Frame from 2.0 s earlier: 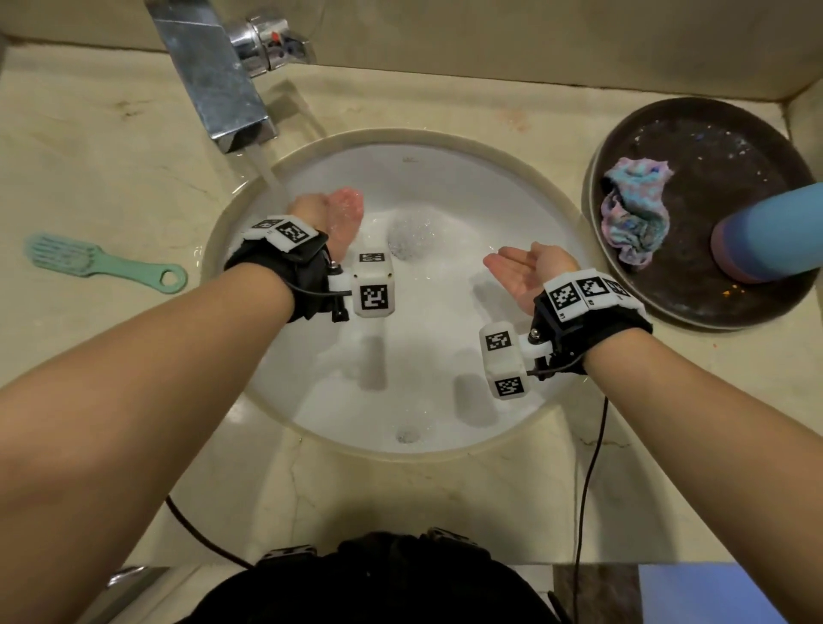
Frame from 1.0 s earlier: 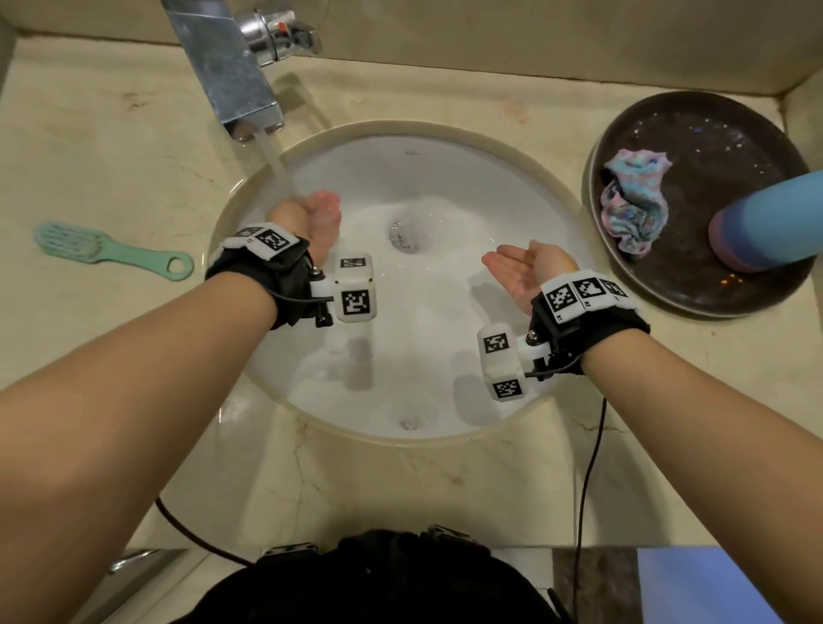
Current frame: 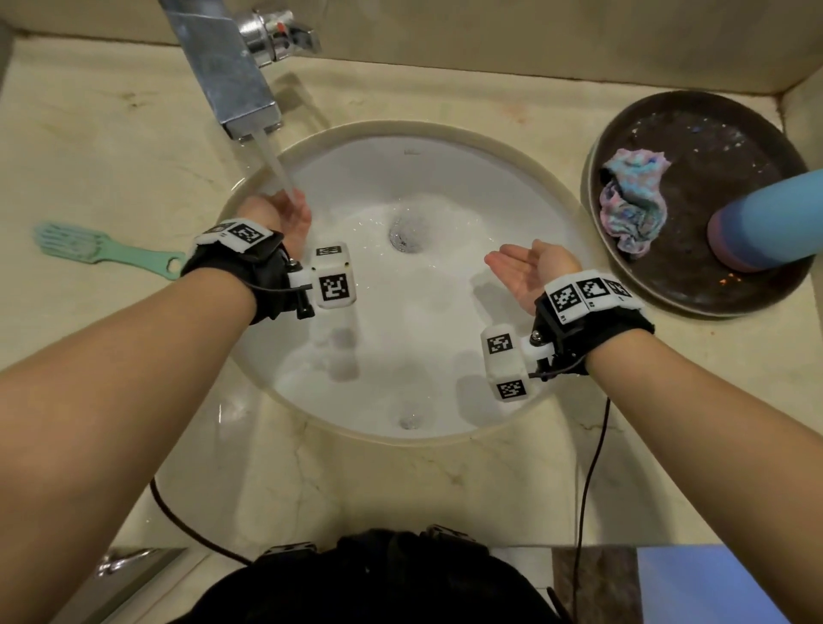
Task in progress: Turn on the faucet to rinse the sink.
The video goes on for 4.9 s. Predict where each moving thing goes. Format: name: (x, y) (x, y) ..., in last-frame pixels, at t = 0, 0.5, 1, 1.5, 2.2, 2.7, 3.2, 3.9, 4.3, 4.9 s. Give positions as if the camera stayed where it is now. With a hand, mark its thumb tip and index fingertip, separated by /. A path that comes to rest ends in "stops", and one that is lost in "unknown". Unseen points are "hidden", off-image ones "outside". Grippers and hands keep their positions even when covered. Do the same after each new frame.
left hand: (274, 191)/(290, 187) (424, 218)/(452, 222) unknown
right hand: (530, 242)/(495, 249) (556, 240)/(517, 245) (563, 236)/(522, 243) (539, 244)/(501, 252) (514, 240)/(476, 247) (323, 183)/(284, 205) (391, 169)/(363, 170) (506, 253)/(523, 265) (558, 267)/(539, 268) (540, 255)/(505, 256)

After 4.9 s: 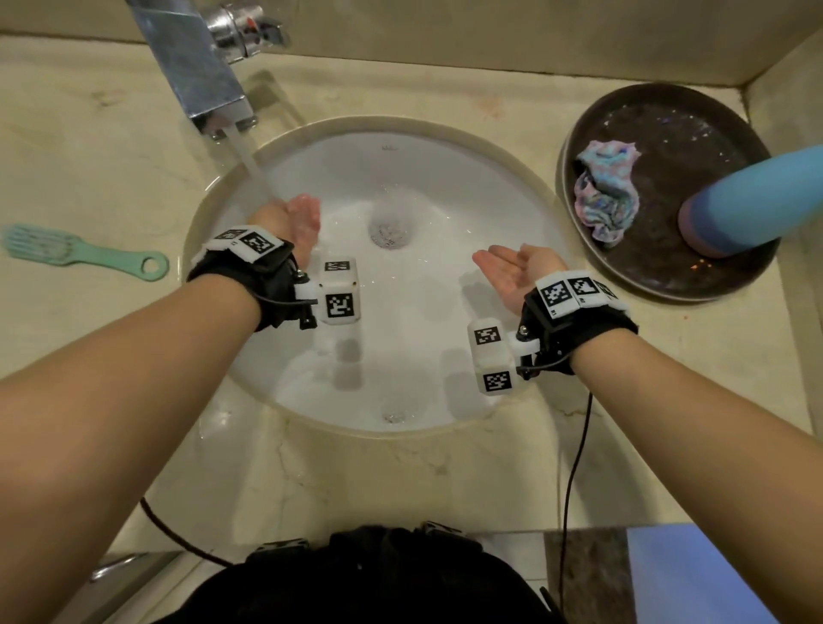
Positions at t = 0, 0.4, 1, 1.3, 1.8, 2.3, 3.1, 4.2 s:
left hand: (304, 208)/(314, 207) (329, 190)/(348, 199) (263, 182)/(267, 186) (358, 254)/(367, 279) (364, 280)/(368, 314) (254, 170)/(266, 172) (293, 222)/(312, 247) (342, 230)/(352, 247)
right hand: (517, 247)/(484, 249) (527, 244)/(495, 247) (510, 240)/(477, 243) (505, 247)/(472, 251) (499, 279)/(465, 282) (489, 277)/(456, 281) (503, 280)/(469, 283) (498, 247)/(464, 256)

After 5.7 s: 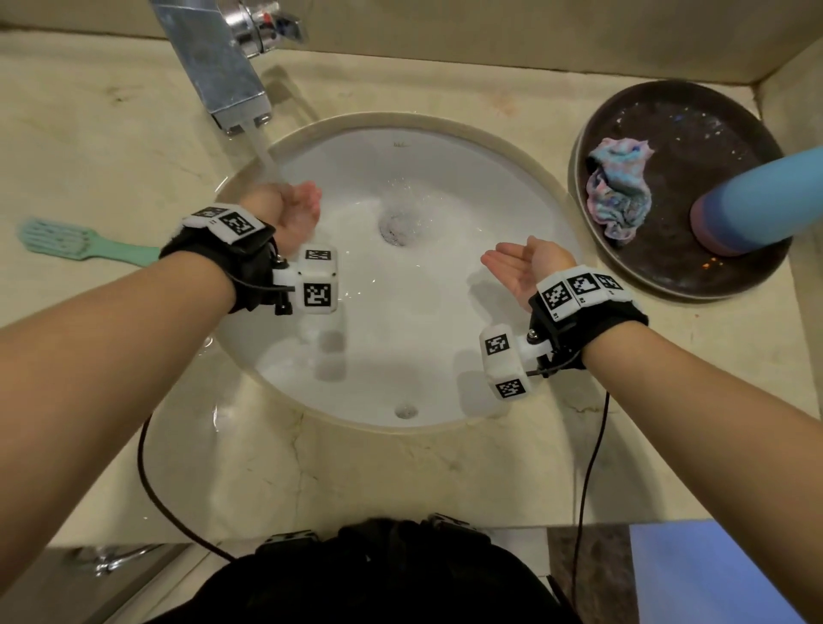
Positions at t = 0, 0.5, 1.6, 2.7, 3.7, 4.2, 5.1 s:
left hand: (293, 195)/(313, 186) (363, 139)/(380, 152) (332, 171)/(352, 179) (398, 177)/(422, 179) (386, 212)/(405, 218) (260, 198)/(280, 194) (292, 191)/(325, 190)
right hand: (526, 238)/(491, 248) (544, 228)/(507, 239) (532, 227)/(498, 238) (550, 225)/(512, 235) (549, 244)/(512, 252) (527, 242)/(492, 252) (479, 210)/(442, 224)

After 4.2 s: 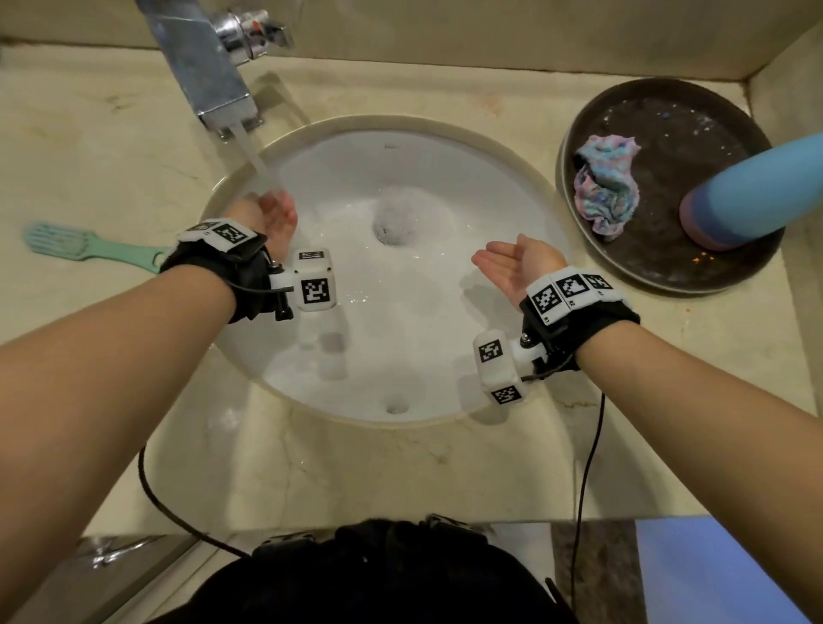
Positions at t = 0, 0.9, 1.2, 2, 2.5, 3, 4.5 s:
left hand: (254, 199)/(273, 194) (284, 192)/(317, 191) (212, 182)/(252, 181) (223, 177)/(261, 181) (232, 169)/(251, 153) (262, 170)/(272, 163) (310, 174)/(329, 168)
right hand: (516, 239)/(482, 249) (467, 207)/(432, 222) (348, 96)/(313, 123) (286, 41)/(278, 62) (301, 141)/(270, 170) (306, 162)/(272, 176) (435, 172)/(399, 190)

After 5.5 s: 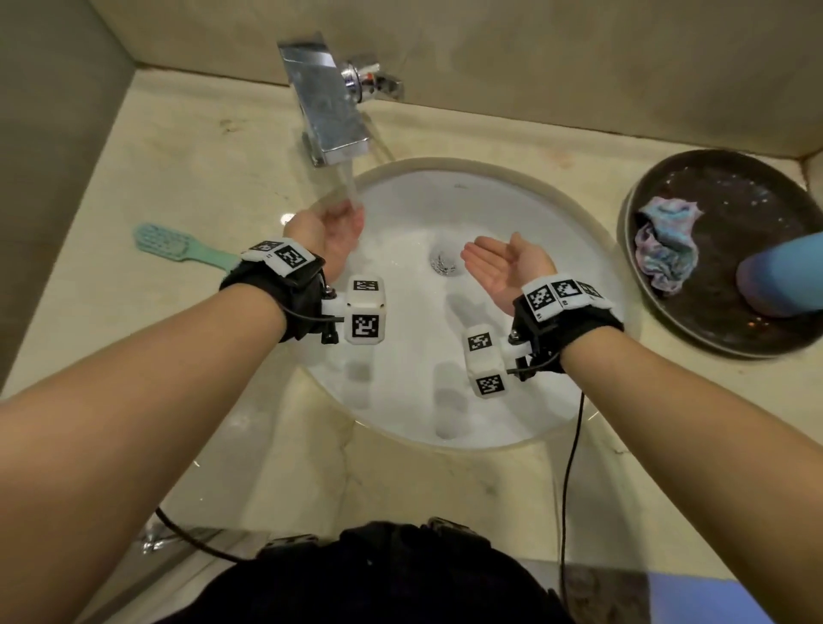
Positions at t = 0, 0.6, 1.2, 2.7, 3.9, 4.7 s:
left hand: (338, 204)/(349, 200) (492, 207)/(508, 210) (356, 201)/(373, 191) (458, 326)/(458, 357) (432, 273)/(438, 289) (394, 231)/(419, 241)
right hand: (509, 234)/(469, 244) (605, 257)/(562, 256) (563, 247)/(522, 251) (567, 303)/(524, 303) (574, 284)/(532, 286) (581, 265)/(540, 268)

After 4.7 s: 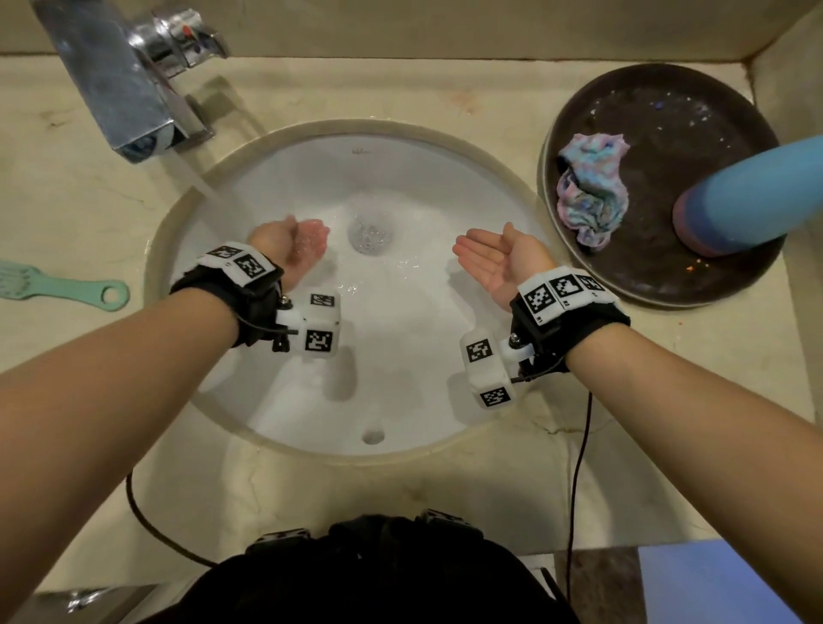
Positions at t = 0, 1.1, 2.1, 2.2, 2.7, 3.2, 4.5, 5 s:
left hand: (291, 217)/(319, 225) (267, 194)/(275, 183) (215, 197)/(226, 183) (252, 195)/(255, 184) (351, 174)/(380, 192) (207, 196)/(218, 205) (247, 210)/(247, 204) (330, 158)/(336, 156)
right hand: (503, 226)/(460, 236) (487, 224)/(446, 236) (503, 213)/(461, 226) (501, 213)/(459, 226) (522, 215)/(480, 228) (478, 222)/(439, 236) (469, 237)/(429, 249) (496, 220)/(457, 233)

